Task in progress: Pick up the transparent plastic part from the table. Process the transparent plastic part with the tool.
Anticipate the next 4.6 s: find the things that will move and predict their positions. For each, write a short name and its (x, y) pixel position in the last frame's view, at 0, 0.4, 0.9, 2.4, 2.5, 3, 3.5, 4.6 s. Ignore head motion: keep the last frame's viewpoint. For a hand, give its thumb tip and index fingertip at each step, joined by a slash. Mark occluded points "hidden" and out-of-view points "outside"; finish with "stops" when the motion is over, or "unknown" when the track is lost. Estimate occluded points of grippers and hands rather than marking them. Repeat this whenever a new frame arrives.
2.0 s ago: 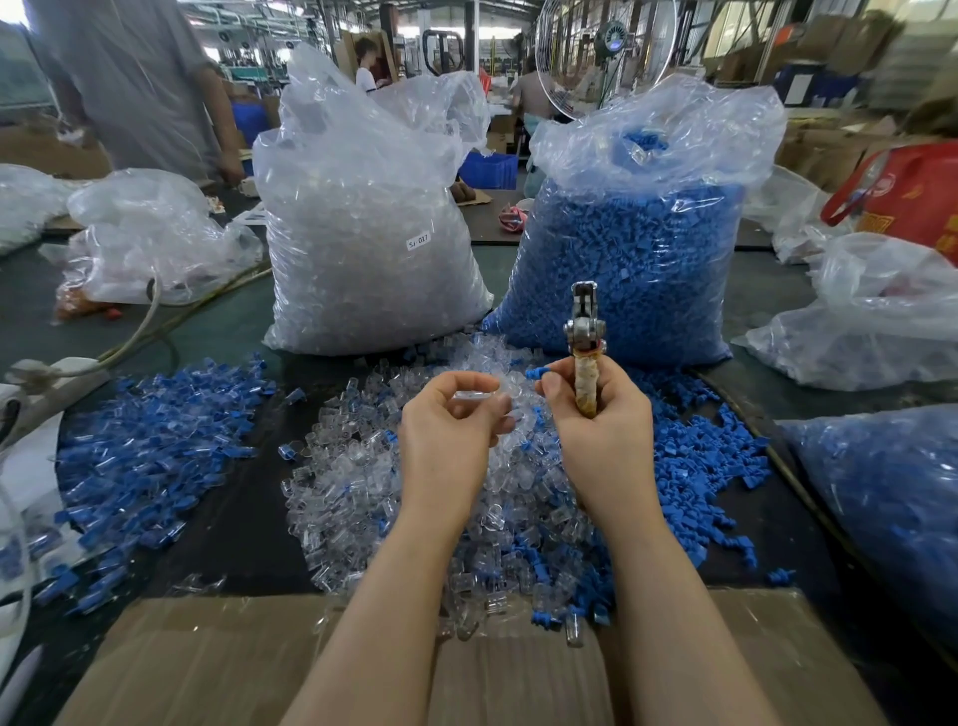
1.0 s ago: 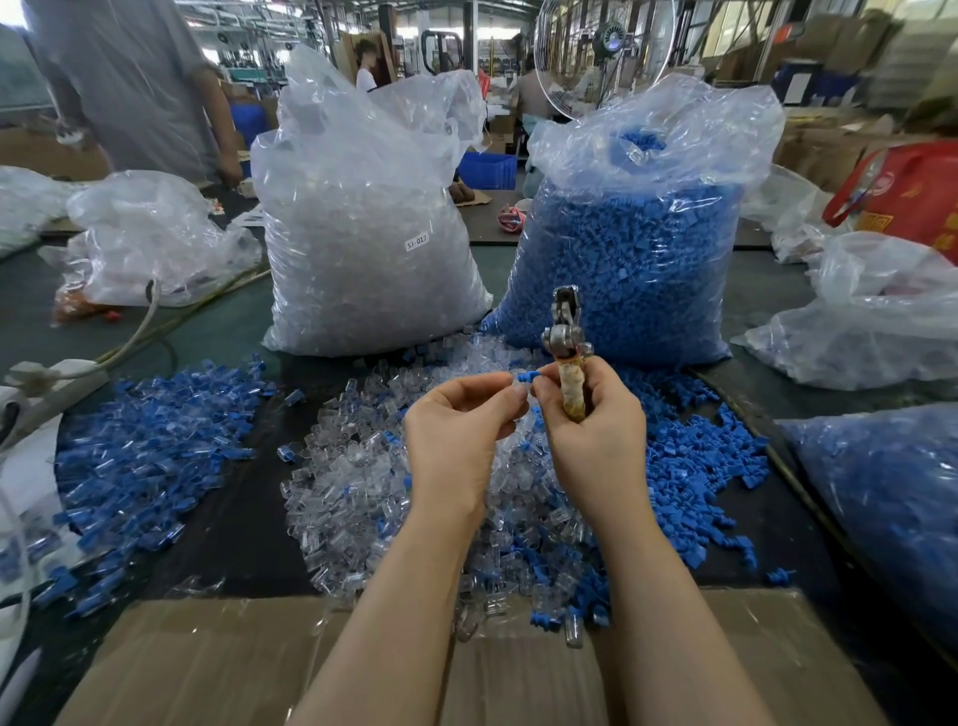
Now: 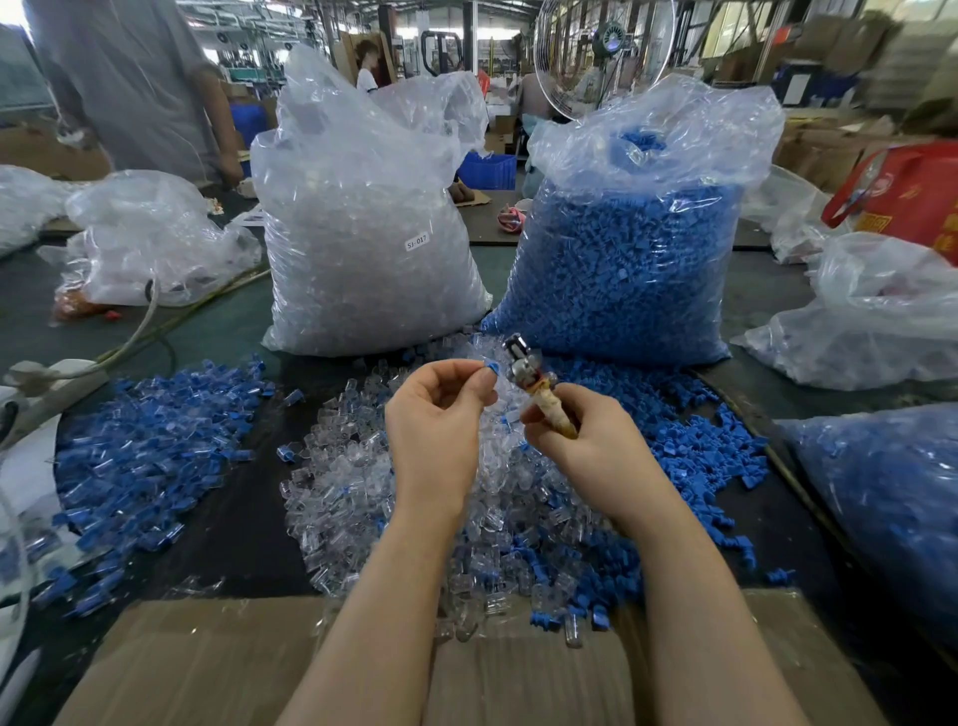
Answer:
metal pliers with taped handle: (540, 389) (534, 393) (532, 396) (589, 426) (590, 428) (592, 409) (582, 387) (564, 359)
small clear plastic shell: hidden hidden hidden hidden hidden hidden (460, 428) (476, 384)
left hand: (488, 373)/(488, 370) (488, 371)/(488, 366) (488, 371)/(488, 365) (241, 412)/(254, 406) (305, 372)/(308, 372) (479, 452)/(474, 436) (467, 427)/(462, 420) (488, 392)/(484, 362)
right hand: (525, 423)/(525, 423) (526, 436)/(522, 431) (532, 444)/(521, 437) (596, 462)/(607, 467) (597, 464)/(609, 469) (606, 442)/(618, 442) (577, 416)/(590, 423) (530, 381)/(540, 395)

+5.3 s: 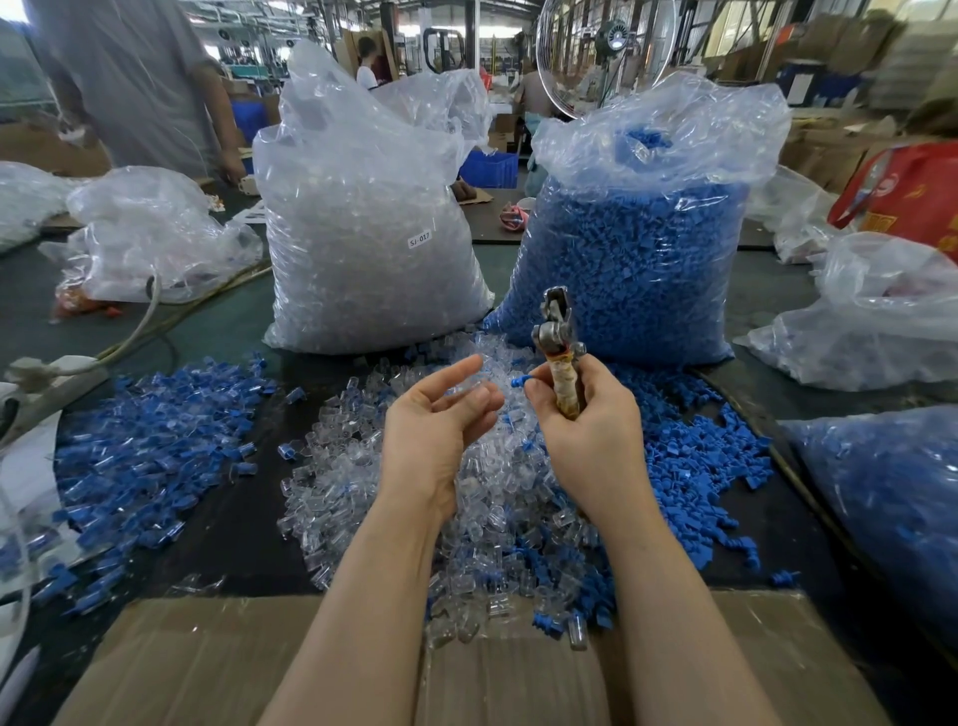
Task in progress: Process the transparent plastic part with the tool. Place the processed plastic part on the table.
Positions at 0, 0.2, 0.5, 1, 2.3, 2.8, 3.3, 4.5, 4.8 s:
metal pliers with taped handle: (561, 358) (562, 358) (561, 359) (567, 359) (535, 401) (531, 406) (589, 408) (595, 434) (601, 424)
small clear plastic shell: (488, 389) (490, 388) (501, 384) (522, 379) (491, 373) (490, 376) hidden hidden hidden
small blue plastic insert: (518, 380) (519, 379) (517, 380) (530, 375) (497, 370) (496, 373) (285, 394) hidden hidden
left hand: (488, 396)/(482, 363) (489, 391)/(467, 374) (507, 393)/(495, 379) (530, 389)/(523, 383) (488, 379)/(491, 375) (488, 382)/(491, 379) (297, 396)/(299, 397) (490, 448)/(486, 447) (474, 425)/(476, 422)
right hand: (527, 382)/(538, 394) (527, 379)/(539, 393) (528, 380)/(538, 390) (539, 376)/(546, 382) (526, 445)/(520, 433) (536, 448)/(523, 447) (591, 433)/(603, 436) (604, 464)/(619, 464) (606, 454)/(622, 458)

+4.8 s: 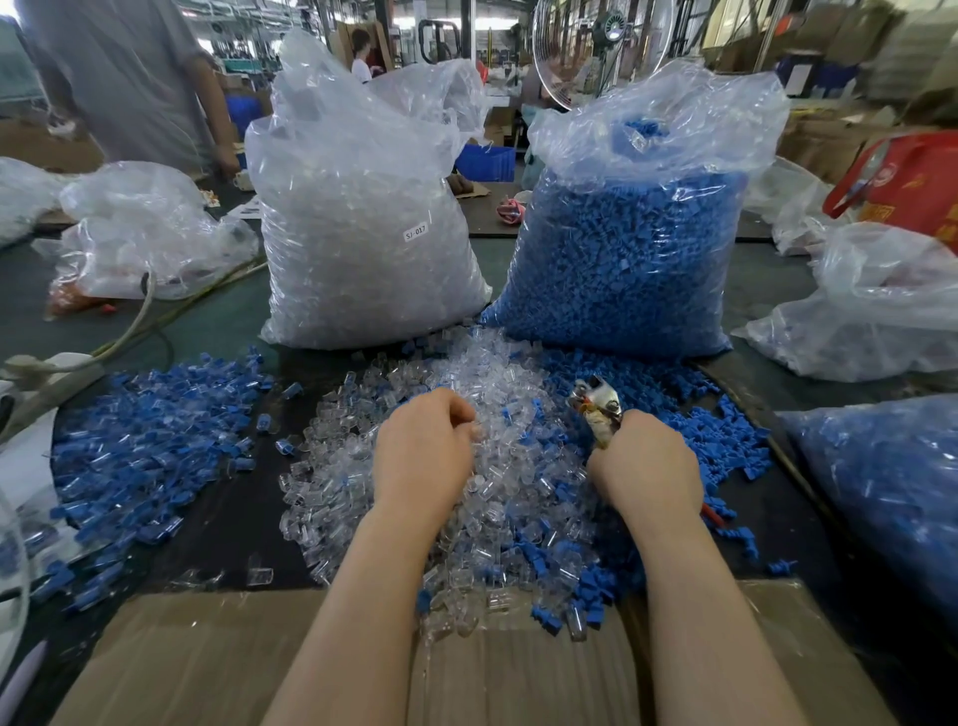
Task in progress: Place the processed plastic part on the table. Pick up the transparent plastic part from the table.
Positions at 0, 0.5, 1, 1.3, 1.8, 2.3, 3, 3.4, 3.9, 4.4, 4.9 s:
metal pliers with taped handle: (599, 416) (593, 392) (588, 376) (580, 362) (560, 356) (563, 356) (560, 369) (545, 392) stops
small clear plastic shell: (474, 424) (481, 426) (485, 392) (493, 383) (500, 377) (516, 372) (506, 368) stops
small blue plastic insert: hidden hidden hidden (542, 389) (520, 376) (525, 369) (514, 365) (510, 368) stops
left hand: (472, 419)/(474, 416) (478, 417)/(480, 426) (488, 400)/(482, 384) (500, 387)/(488, 384) (500, 384)/(501, 376) (519, 380)/(519, 373) (507, 371)/(505, 368) (499, 369)/(502, 364) stops
right hand: (604, 446)/(620, 450) (592, 411)/(607, 420) (575, 395)/(591, 404) (550, 380)/(561, 394) (527, 375)/(539, 388) (529, 372)/(539, 381) (537, 403)/(537, 403) (532, 433)/(529, 426) (546, 437)/(541, 436) (544, 443)/(540, 436) (540, 436)/(544, 436)

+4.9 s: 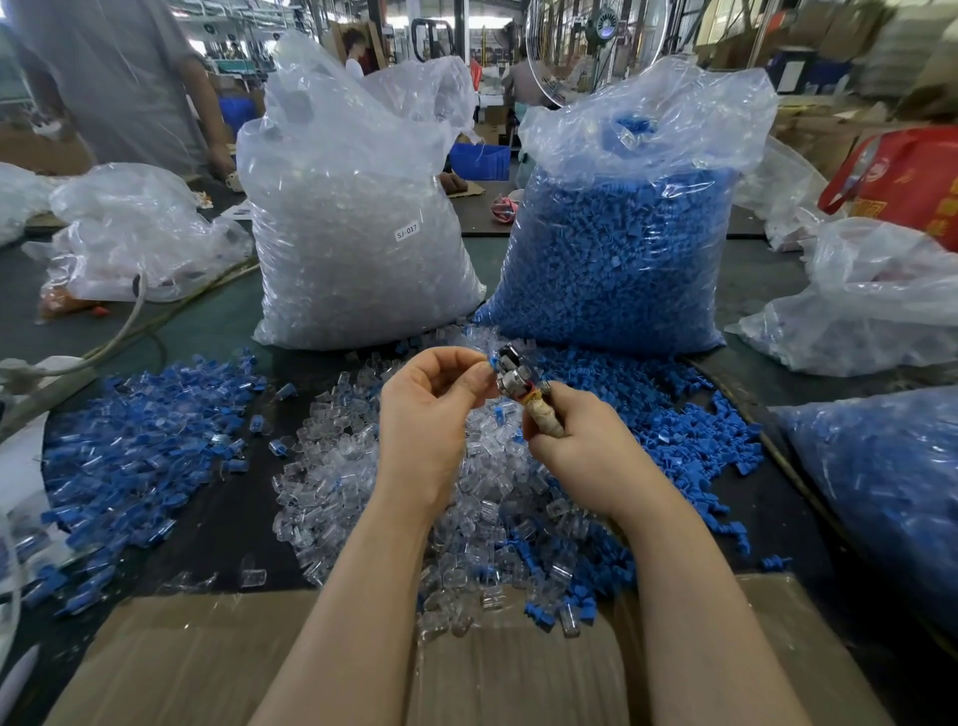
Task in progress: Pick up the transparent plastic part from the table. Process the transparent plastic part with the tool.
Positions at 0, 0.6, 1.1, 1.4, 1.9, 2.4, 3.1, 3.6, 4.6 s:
metal pliers with taped handle: (533, 395) (525, 395) (585, 405) (593, 415) (586, 424) (595, 405) (574, 373) (552, 359) (532, 361)
small clear plastic shell: hidden hidden hidden hidden hidden (429, 400) (471, 387) (485, 382) (503, 385)
left hand: (485, 367)/(488, 363) (467, 370)/(469, 364) (226, 438)/(230, 421) (262, 396)/(251, 390) (437, 432)/(441, 411) (433, 398)/(427, 396) (472, 389)/(457, 386) (489, 390)/(485, 377) (512, 388)/(506, 385)
right hand: (530, 434)/(534, 434) (530, 428)/(530, 431) (586, 439)/(602, 437) (596, 450)/(614, 445) (594, 451)/(607, 448) (599, 428)/(619, 429) (550, 391)/(563, 395) (520, 390)/(531, 387) (520, 396)/(525, 386)

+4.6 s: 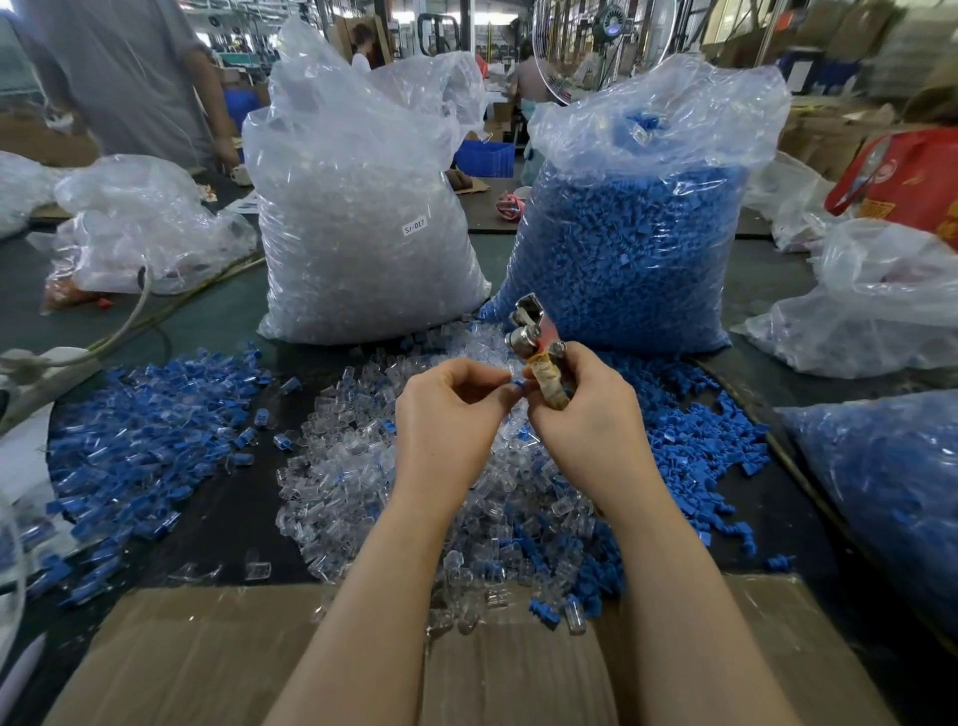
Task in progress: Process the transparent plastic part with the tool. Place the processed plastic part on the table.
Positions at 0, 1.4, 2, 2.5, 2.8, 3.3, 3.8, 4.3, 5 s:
metal pliers with taped handle: (540, 358) (535, 395) (573, 397) (595, 416) (592, 420) (589, 424) (587, 424) (584, 423) (585, 384)
small clear plastic shell: (510, 382) (493, 363) hidden hidden hidden hidden hidden hidden hidden
small blue plastic insert: (519, 380) (499, 360) (293, 370) hidden hidden hidden hidden hidden hidden
small clear plastic shell: hidden hidden hidden hidden hidden (461, 443) (469, 386) (481, 384) (483, 385)
left hand: (520, 385)/(514, 382) (494, 369)/(492, 363) (300, 380)/(300, 380) (263, 398)/(257, 393) (431, 408)/(426, 389) (468, 443)/(462, 432) (466, 388)/(467, 375) (484, 385)/(472, 385) (481, 391)/(477, 384)
right hand: (527, 393)/(533, 383) (530, 429)/(531, 431) (575, 421)/(586, 424) (597, 447)/(614, 439) (594, 452)/(610, 449) (597, 453)/(612, 453) (600, 455)/(609, 459) (595, 449)/(604, 452) (567, 402)/(584, 406)

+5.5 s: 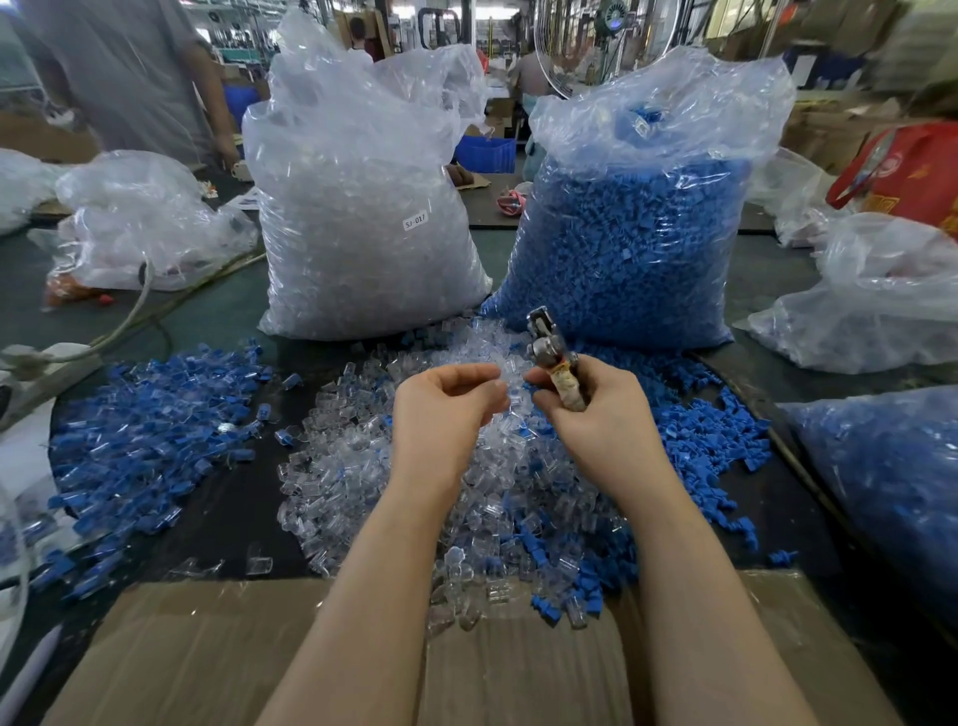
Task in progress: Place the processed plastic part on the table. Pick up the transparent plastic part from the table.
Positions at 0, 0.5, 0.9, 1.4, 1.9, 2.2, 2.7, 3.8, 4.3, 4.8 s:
metal pliers with taped handle: (558, 365) (551, 357) (548, 358) (556, 365) (541, 385) (541, 389) (537, 393) (600, 418) (593, 420) (587, 422)
small blue plastic insert: (530, 388) (527, 383) (525, 382) (508, 368) (505, 362) (506, 359) (500, 362) hidden hidden hidden
left hand: (503, 386)/(502, 372) (519, 385)/(523, 373) (516, 388)/(520, 376) (503, 377)/(501, 371) (500, 367)/(497, 361) (502, 365)/(500, 359) (493, 370)/(494, 363) (426, 377)/(425, 358) (491, 440)/(487, 416) (493, 432)/(487, 420)
right hand: (534, 396)/(529, 381) (532, 385)/(536, 379) (537, 387)/(538, 374) (532, 392)/(534, 392) (526, 418)/(530, 413) (534, 422)/(534, 416) (537, 420)/(535, 420) (601, 442)/(625, 431) (593, 442)/(612, 435) (593, 437)/(605, 437)

